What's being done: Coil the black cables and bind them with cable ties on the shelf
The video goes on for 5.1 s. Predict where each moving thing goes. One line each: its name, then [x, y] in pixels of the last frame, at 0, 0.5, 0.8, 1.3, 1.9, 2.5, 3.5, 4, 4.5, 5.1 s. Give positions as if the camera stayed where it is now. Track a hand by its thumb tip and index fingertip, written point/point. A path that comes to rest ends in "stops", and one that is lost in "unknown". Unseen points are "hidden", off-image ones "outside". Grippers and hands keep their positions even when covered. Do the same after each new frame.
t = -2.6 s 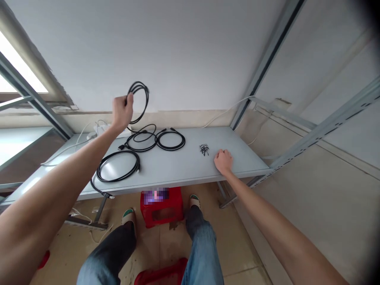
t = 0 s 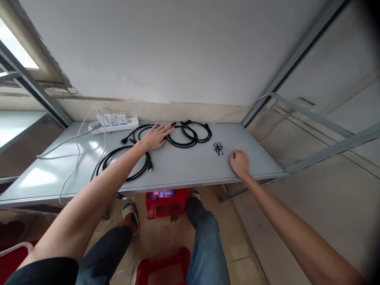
left hand: [165, 139]/[172, 128] [166, 141]/[166, 131] [168, 139]/[168, 127] [133, 191]/[136, 168] [165, 204]/[158, 181] [102, 162]/[105, 148] [101, 151]/[102, 145] [104, 151]/[109, 149] stops

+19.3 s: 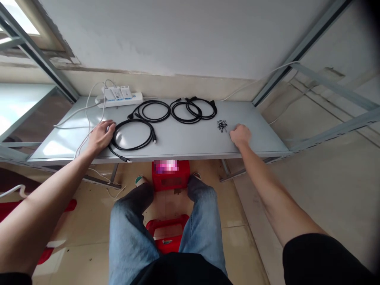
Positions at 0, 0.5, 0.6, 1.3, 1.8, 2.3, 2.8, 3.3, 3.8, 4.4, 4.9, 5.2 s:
coiled black cable: [201, 108] [201, 108] [201, 108] [201, 108] [201, 108] [201, 108] [201, 108] [200, 108] [201, 104] [203, 68] [189, 93] [177, 109]
left hand: [114, 124]/[116, 124] [113, 124]/[116, 123] [113, 124]/[116, 123] [113, 124]/[117, 123] [113, 124]/[117, 124] [114, 125]/[116, 124] [114, 125]/[117, 123] [113, 125]/[118, 124] [113, 125]/[118, 124] [110, 124]/[114, 121] [136, 98]/[145, 103] [158, 116]/[154, 113]
right hand: [234, 131]/[234, 129] [234, 131]/[234, 129] [235, 131]/[234, 129] [235, 131]/[234, 130] [236, 131]/[234, 130] [237, 132]/[234, 130] [196, 114]/[195, 106] [205, 116]/[204, 114] [206, 113]/[202, 110] [214, 52]/[214, 66] [184, 91]/[185, 98] [181, 113]/[177, 118]

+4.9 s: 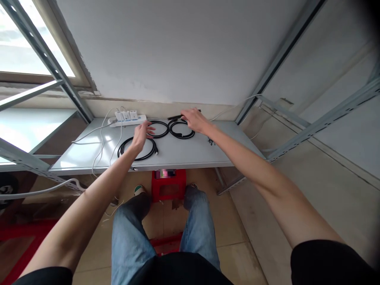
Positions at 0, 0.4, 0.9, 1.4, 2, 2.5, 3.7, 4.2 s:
coiled black cable: [184, 117] [175, 128] [176, 127] [178, 131] [180, 137] stops
left hand: [145, 121]/[151, 124] [160, 133]/[156, 131] [164, 122]/[165, 123] [166, 122]/[166, 126] [179, 136]/[179, 132] [183, 148]/[180, 150] stops
right hand: [180, 116]/[182, 121] [178, 131]/[176, 134] [181, 139]/[176, 141] [179, 143]/[180, 144] [183, 145]/[182, 147] [196, 147]/[193, 141] [214, 139]/[213, 141] [216, 136]/[214, 138]

